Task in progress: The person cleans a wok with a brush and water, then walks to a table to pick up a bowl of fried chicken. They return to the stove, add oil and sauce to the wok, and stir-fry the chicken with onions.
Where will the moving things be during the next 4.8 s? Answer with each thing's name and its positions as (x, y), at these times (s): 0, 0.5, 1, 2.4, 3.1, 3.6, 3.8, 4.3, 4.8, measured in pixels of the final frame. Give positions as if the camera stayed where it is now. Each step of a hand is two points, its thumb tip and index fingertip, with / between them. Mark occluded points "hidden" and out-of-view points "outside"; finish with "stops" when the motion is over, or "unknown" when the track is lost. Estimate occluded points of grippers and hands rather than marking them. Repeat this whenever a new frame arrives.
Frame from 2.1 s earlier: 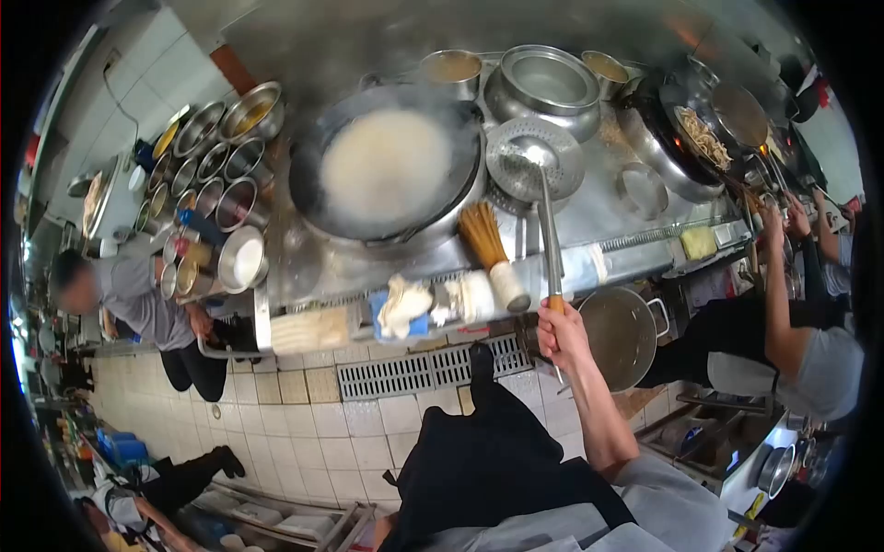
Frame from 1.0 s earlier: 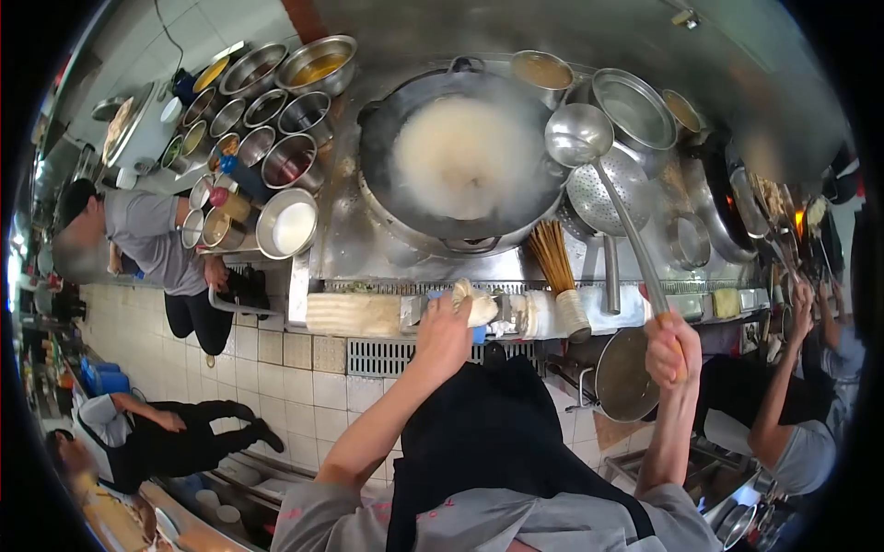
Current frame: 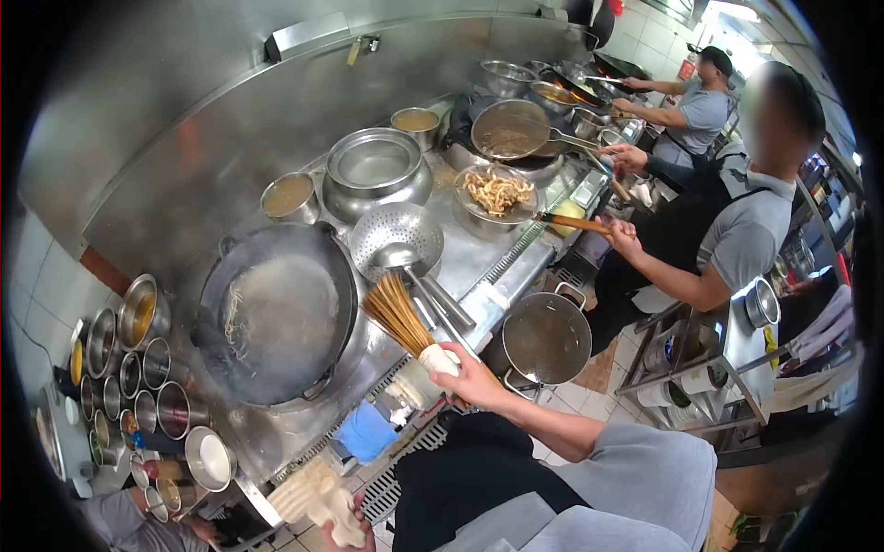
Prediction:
bamboo wok brush: (414, 331) (243, 317) (243, 353) (284, 284) (261, 316) (261, 330) (270, 319) (294, 292) (303, 300)
cream cloth: (336, 506) outside outside outside (370, 546) (369, 544) (374, 551) (364, 546) (359, 522)
left hand: (324, 515)/(340, 494) outside/(330, 545) outside outside outside/(334, 540) outside/(330, 537) outside/(333, 543) (335, 550)/(324, 537) (328, 528)/(318, 515)
right hand: (434, 377)/(440, 347) (254, 341)/(252, 323) (260, 378)/(251, 360) (291, 297)/(290, 288) (278, 325)/(275, 315) (276, 345)/(269, 333) (286, 328)/(281, 320) (305, 301)/(303, 294) (314, 312)/(311, 302)

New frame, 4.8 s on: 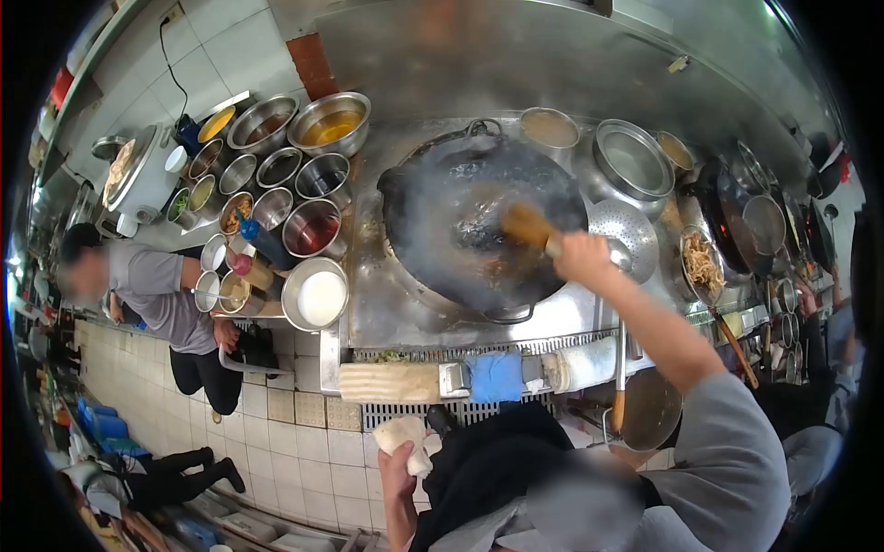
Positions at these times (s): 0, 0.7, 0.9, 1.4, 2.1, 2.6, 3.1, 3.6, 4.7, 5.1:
large black wok: (485, 222) (485, 222) (485, 222) (485, 222) (485, 222) (490, 221) (480, 219) (493, 236) (502, 244) (499, 241)
bamboo wok brush: (536, 232) (488, 201) (502, 232) (469, 205) (577, 277) (583, 281) (599, 282) (590, 313) (586, 316) (574, 311)
cream cloth: (403, 440) (414, 438) (407, 454) (395, 463) (474, 348) (496, 326) (491, 316) (497, 352) (485, 390) (479, 393)
left hand: (410, 443)/(404, 423) (420, 442)/(413, 422) (412, 455)/(405, 436) (404, 467)/(394, 446) (467, 333)/(480, 330) (483, 303)/(503, 315) (492, 299)/(497, 301) (501, 342)/(504, 339) (488, 379)/(500, 377) (481, 384)/(494, 383)
right hand: (559, 255)/(560, 244) (511, 230)/(514, 221) (528, 251)/(531, 245) (492, 219)/(496, 216) (612, 315)/(607, 300) (611, 338)/(619, 313) (620, 346)/(635, 319) (616, 376)/(623, 351) (611, 384)/(622, 352) (604, 384)/(614, 350)

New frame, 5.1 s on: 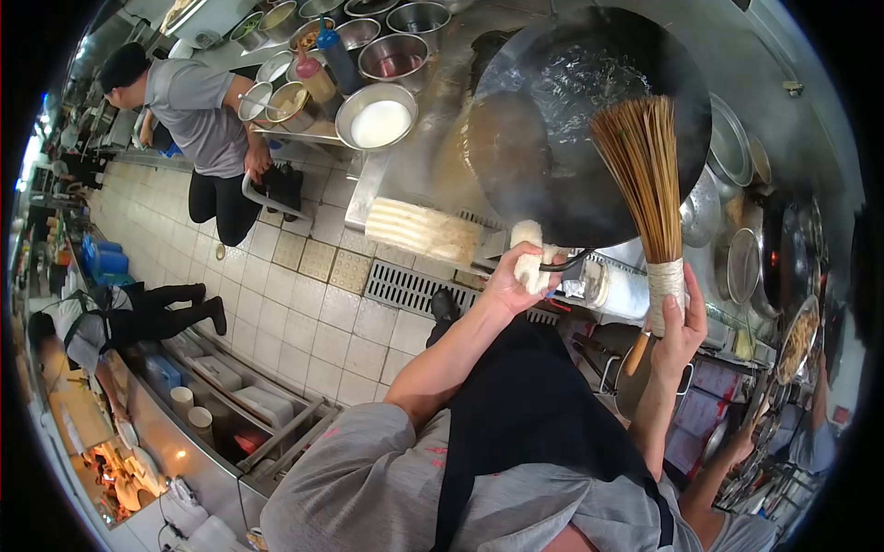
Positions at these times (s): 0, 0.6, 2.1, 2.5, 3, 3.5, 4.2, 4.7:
large black wok: (590, 127) (583, 119) (571, 114) stops
bamboo wok brush: (653, 214) (633, 199) (645, 263) stops
long steel ladle with wooden grip: (646, 335) (646, 335) (671, 275) (742, 221) (750, 193) (727, 226) (749, 202) (712, 224)
cream cloth: (530, 258) (523, 260) (552, 188) (533, 228) (533, 281) (537, 273) (496, 315) (475, 315)
left hand: (536, 248)/(550, 254) (525, 250)/(542, 261) (563, 181)/(561, 184) (528, 206)/(546, 224) (533, 265)/(544, 258) (545, 269)/(549, 249) (509, 306)/(511, 291) (492, 307)/(493, 288)
right hand: (668, 296)/(685, 267) (657, 291)/(682, 252) (660, 323)/(650, 330) (728, 252)/(722, 255) (752, 227)/(749, 209) (739, 303)/(727, 273) (751, 249)/(744, 230) (704, 307)/(701, 297)

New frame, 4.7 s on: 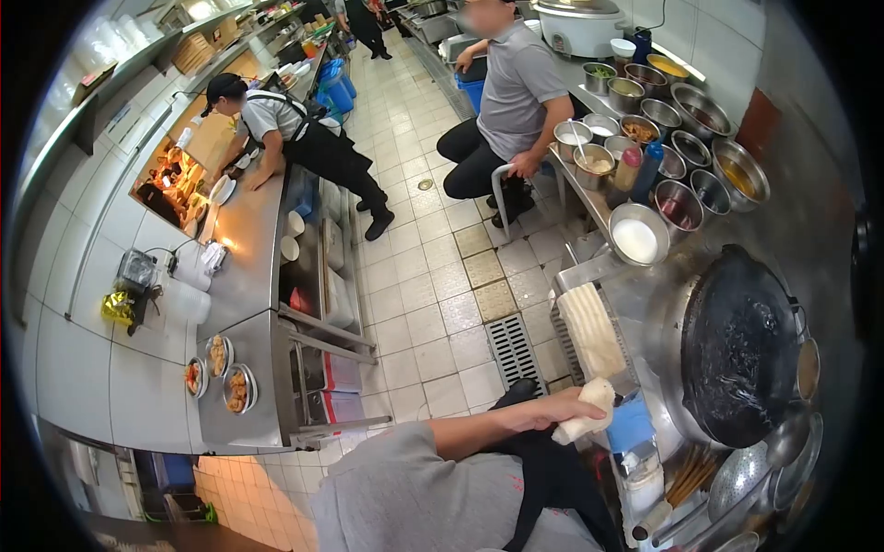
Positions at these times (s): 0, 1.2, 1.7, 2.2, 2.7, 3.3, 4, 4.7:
bamboo wok brush: (677, 493) (771, 416) (733, 354) (784, 352) (791, 370) (745, 396) (776, 343) (767, 378)
long steel ladle with wooden grip: (739, 504) hidden hidden hidden (714, 498) stops
cream cloth: (587, 410) (539, 388) (493, 388) (525, 369) (536, 378) (540, 384) (536, 366) (527, 361)
left hand: (604, 414)/(610, 407) (552, 389)/(560, 380) (504, 384)/(509, 375) (537, 369)/(542, 359) (541, 372)/(552, 365) (549, 377)/(554, 371) (542, 361)/(549, 358) (537, 354)/(542, 350)
right hand: outside/(682, 549) (734, 459)/(728, 458) (733, 369)/(746, 363) (783, 365)/(777, 366) (793, 407)/(786, 392) (736, 448)/(754, 427) (777, 358)/(777, 368) (771, 395)/(771, 398)

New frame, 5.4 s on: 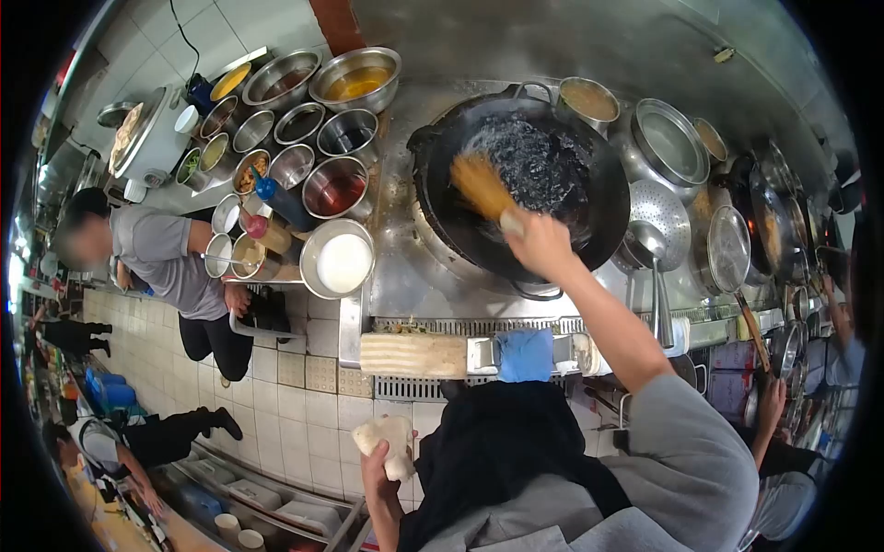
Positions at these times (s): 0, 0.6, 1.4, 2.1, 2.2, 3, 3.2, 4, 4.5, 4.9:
large black wok: (521, 188) (521, 188) (521, 188) (521, 188) (521, 188) (521, 188) (521, 190) (514, 195) (547, 194) (514, 207)
bamboo wok brush: (492, 197) (608, 167) (509, 197) (472, 162) (475, 160) (578, 170) (511, 200) (571, 293) (580, 198) (632, 300)
cream cloth: (387, 443) (378, 427) (407, 410) (417, 426) (420, 420) (485, 333) (511, 300) (473, 300) (495, 358) (462, 340)
left hand: (385, 444)/(384, 421) (374, 420)/(379, 401) (413, 413)/(416, 389) (428, 421)/(429, 405) (432, 416)/(433, 401) (489, 320)/(489, 316) (506, 280)/(525, 289) (508, 304)/(505, 299) (543, 370)/(513, 343) (507, 345)/(488, 322)
right hand: (518, 228)/(520, 212) (622, 190)/(626, 190) (538, 234)/(543, 229) (503, 196)/(508, 177) (506, 198)/(510, 178) (592, 192)/(596, 187) (543, 233)/(543, 219) (611, 367)/(612, 345) (621, 285)/(620, 260) (651, 355)/(658, 335)

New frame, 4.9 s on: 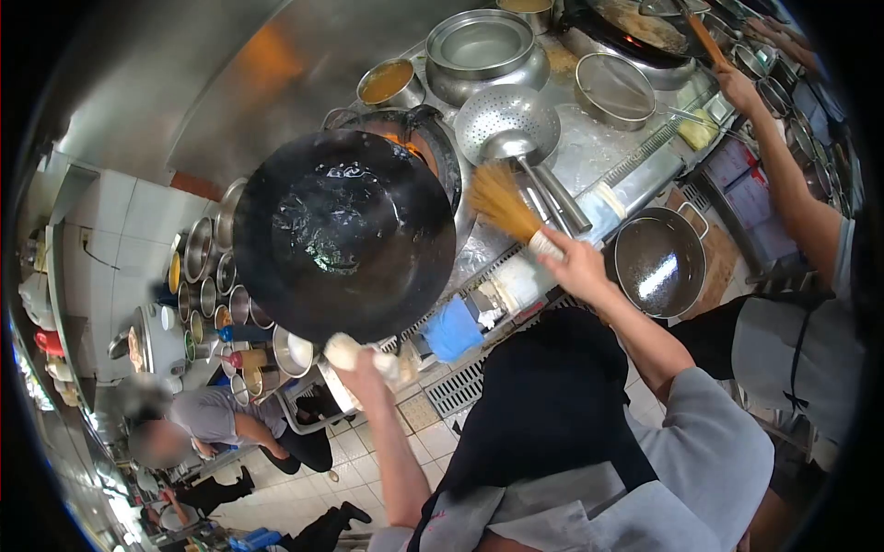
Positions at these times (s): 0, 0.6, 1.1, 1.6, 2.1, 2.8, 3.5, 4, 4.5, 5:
large black wok: (345, 237) (372, 199) (387, 203) (387, 203) (387, 203) (387, 203) (387, 203) (387, 203) (387, 203) hidden
long steel ladle with wooden grip: (546, 197) (555, 189) (407, 179) (541, 207) (553, 223) stops
cream cloth: (362, 357) (395, 291) (372, 376) (379, 378) (379, 381) (379, 381) (379, 381) (379, 381) (379, 381) hidden
left hand: (368, 348)/(350, 339) (388, 280)/(390, 278) (379, 380)/(352, 369) (372, 407)/(346, 373) (424, 472)/(433, 446) (466, 550)/(487, 542) (447, 518)/(461, 503) (451, 501)/(467, 485) (447, 502)/(462, 489) (453, 525)/(468, 509)
right hand: (536, 264)/(539, 237) (595, 267)/(593, 253) (462, 274)/(457, 259) (566, 281)/(574, 274) (498, 472)/(511, 458) outside/(513, 548) outside outside outside outside

